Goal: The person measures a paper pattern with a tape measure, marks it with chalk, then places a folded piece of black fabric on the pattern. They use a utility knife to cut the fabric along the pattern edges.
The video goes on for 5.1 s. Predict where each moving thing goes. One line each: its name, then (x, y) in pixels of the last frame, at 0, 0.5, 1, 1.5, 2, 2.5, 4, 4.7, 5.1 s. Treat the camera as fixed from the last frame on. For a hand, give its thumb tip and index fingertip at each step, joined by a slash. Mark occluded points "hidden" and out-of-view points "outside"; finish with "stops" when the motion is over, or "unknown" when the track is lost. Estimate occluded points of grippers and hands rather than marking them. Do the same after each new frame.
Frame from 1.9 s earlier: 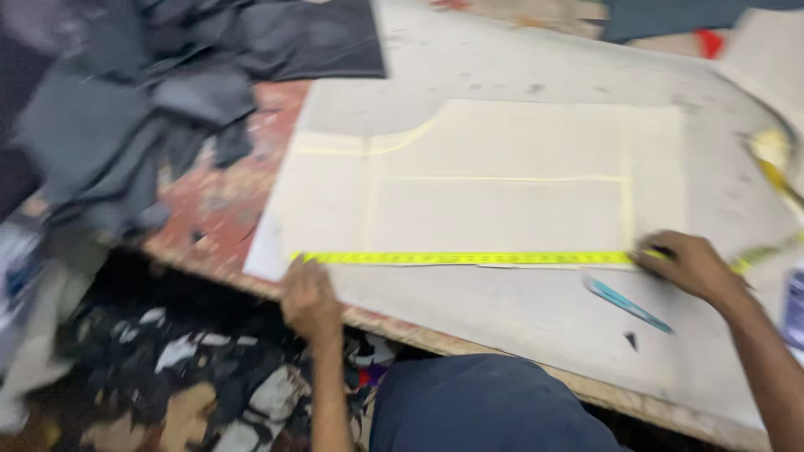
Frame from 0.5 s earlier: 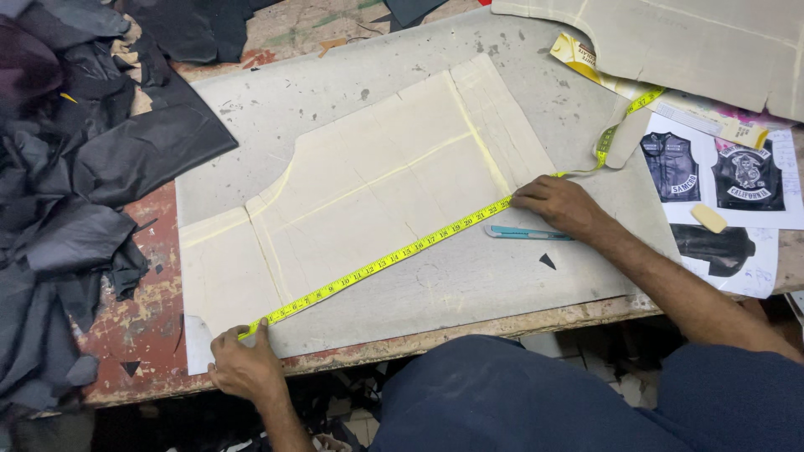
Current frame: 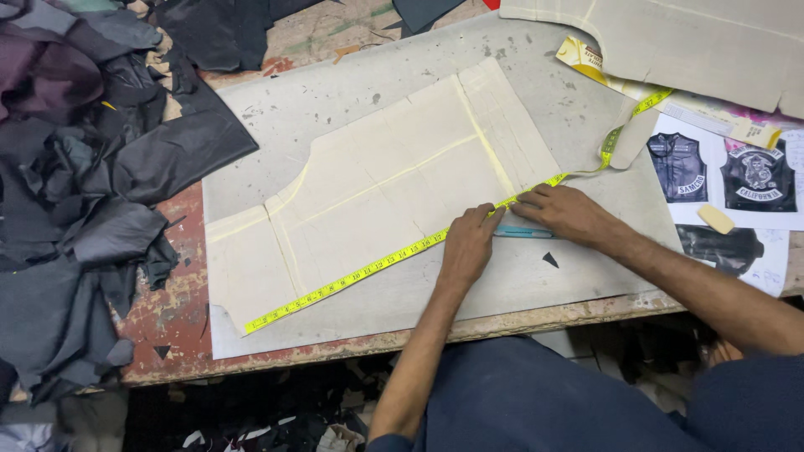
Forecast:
pale yellow tailor's chalk: (716, 220) (714, 219) (661, 200) (503, 185) (501, 183) (490, 162) (439, 70) (473, 131) (502, 184)
left hand: (487, 229)/(499, 210) (504, 233)/(507, 208) (509, 235)/(506, 208) (507, 234)/(505, 207) (501, 239)/(502, 209) stops
right hand: (540, 217)/(512, 202) (730, 234)/(726, 218) (659, 212)/(667, 199) (506, 196)/(505, 175) (504, 198)/(503, 176) (491, 177)/(492, 156) (441, 83)/(442, 65) (475, 147)/(474, 130) (506, 199)/(503, 180)

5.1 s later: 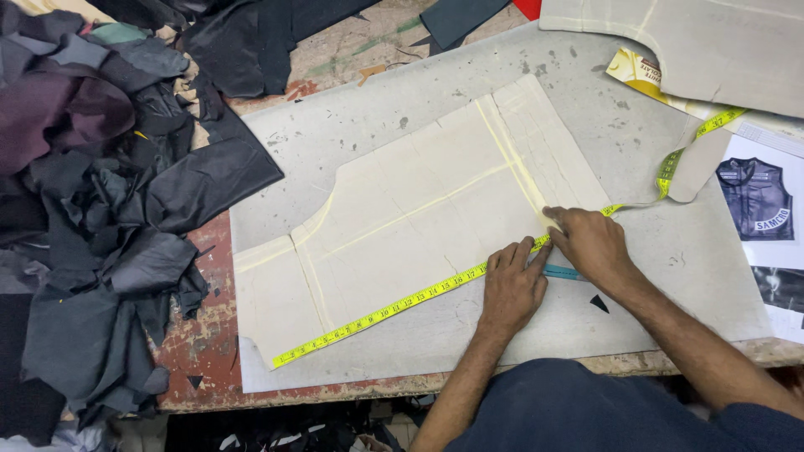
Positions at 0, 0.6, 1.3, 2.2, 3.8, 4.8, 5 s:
yellow tape measure: (509, 259) (506, 261) (542, 316) (694, 326) hidden hidden hidden
pale yellow tailor's chalk: (548, 220) (686, 238) (698, 247) (698, 247) (605, 265) (319, 336) (319, 335)
left hand: (540, 276)/(546, 243) (465, 291)/(452, 264) (520, 332)/(512, 320) (537, 396)/(552, 371) (436, 416)/(441, 400) (345, 377)/(330, 344) (345, 376)/(332, 344)
right hand: (551, 233)/(548, 211) (701, 249)/(714, 226) (551, 317)/(525, 303) (623, 348)/(598, 287) (600, 281)/(607, 252) (338, 338)/(336, 316) (338, 339)/(336, 316)

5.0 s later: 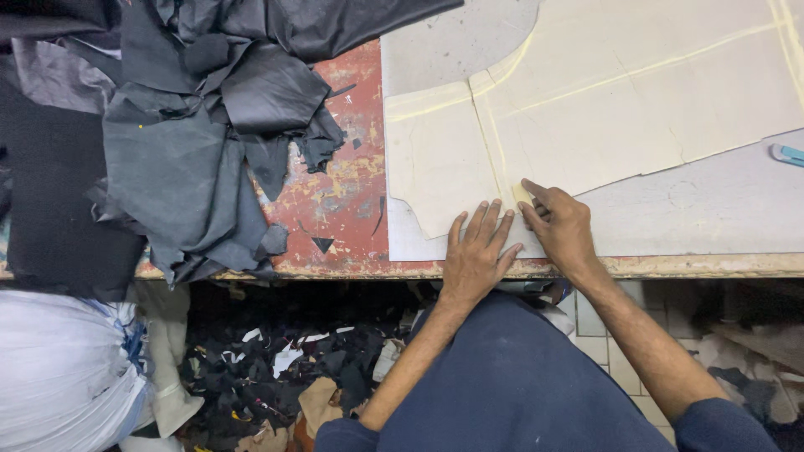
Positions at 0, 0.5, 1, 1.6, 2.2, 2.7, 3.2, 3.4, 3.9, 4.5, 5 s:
pale yellow tailor's chalk: (521, 193) (517, 179) (505, 140) (485, 73) (503, 133) (526, 210) (618, 213) (618, 213) (617, 221) (608, 224) (656, 216)
left hand: (520, 248)/(509, 213) (518, 247)/(508, 214) (516, 247)/(508, 213) (515, 246)/(508, 213) (513, 242)/(508, 212) (513, 241)/(507, 212) (491, 250)/(488, 222) (456, 252)/(456, 231) (462, 267)/(463, 248) (541, 330)/(546, 313) (648, 399)/(665, 376)
right hand: (521, 207)/(524, 181) (515, 190)/(519, 165) (502, 153)/(507, 126) (484, 85)/(488, 59) (503, 144)/(506, 120) (522, 215)/(524, 192) (624, 219)/(633, 200) (618, 221)/(628, 205) (616, 231)/(626, 217) (610, 232)/(617, 217) (667, 225)/(669, 209)

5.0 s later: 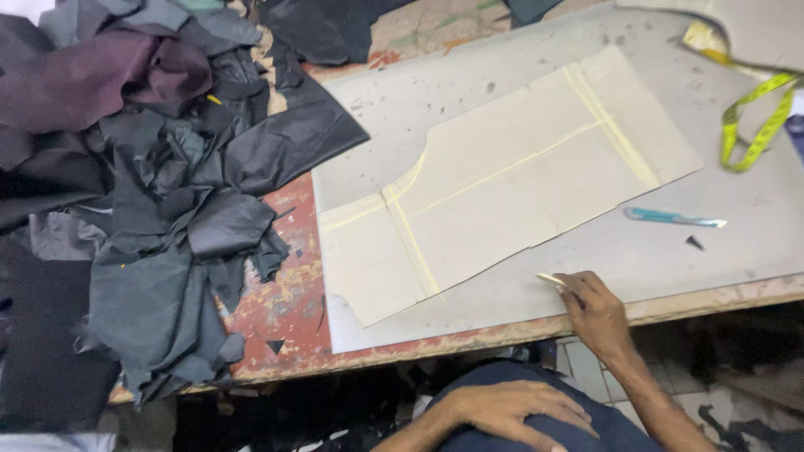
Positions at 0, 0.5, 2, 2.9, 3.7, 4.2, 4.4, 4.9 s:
pale yellow tailor's chalk: (551, 280) (770, 196) hidden (770, 193) stops
rectangular black leather fabric piece: hidden outside outside outside (583, 249) (595, 249) (620, 255) (601, 288)
left hand: outside/(583, 432) (668, 420)/(670, 432) (567, 255)/(560, 257) (576, 75)/(514, 13) (493, 310)/(487, 308) (502, 317)/(500, 310) (497, 347)/(495, 342) (506, 368)/(487, 345)
right hand: (565, 286)/(563, 272) (791, 202)/outside (571, 38)/(536, 27) outside (668, 245)/(681, 208) (711, 246)/(717, 249) (753, 275)/(775, 257) (762, 323)/(743, 307)

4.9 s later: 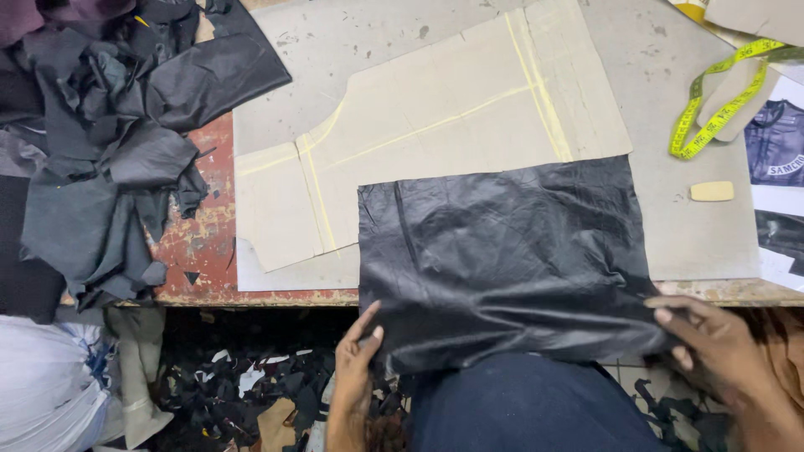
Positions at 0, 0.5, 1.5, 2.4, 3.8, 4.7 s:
rectangular black leather fabric piece: (505, 266) (498, 216) (493, 216) (502, 217) (453, 163) (453, 162)
left hand: (381, 330)/(376, 306) (381, 211)/(367, 203) (371, 206)/(359, 203) (373, 249)/(368, 212) (344, 239)/(328, 188) (341, 225)/(323, 190)
right hand: (659, 322)/(651, 303) (616, 199)/(635, 177) (620, 176)/(632, 171) (631, 224)/(638, 187) (578, 165)/(573, 125) (581, 158)/(574, 120)

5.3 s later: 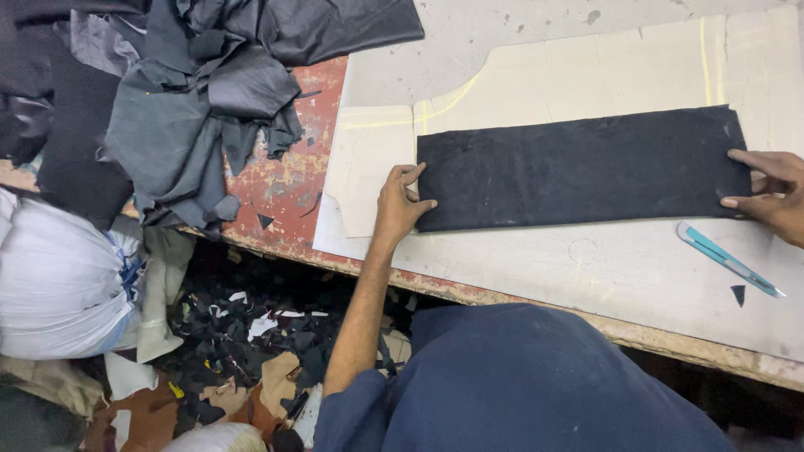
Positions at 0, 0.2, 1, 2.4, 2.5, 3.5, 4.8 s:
rectangular black leather fabric piece: (580, 172) (580, 171) (563, 177) (576, 171) (578, 172) (578, 169) (569, 179)
left hand: (435, 206)/(423, 165) (436, 208)/(424, 165) (433, 201)/(426, 172) (435, 196)/(424, 166) (436, 197)/(425, 166) (436, 224)/(425, 162) (497, 178)/(465, 143)
right hand: (726, 202)/(734, 158) (727, 198)/(736, 155) (719, 208)/(726, 164) (724, 200)/(734, 162) (726, 199)/(735, 162) (721, 193)/(735, 158) (599, 175)/(653, 136)

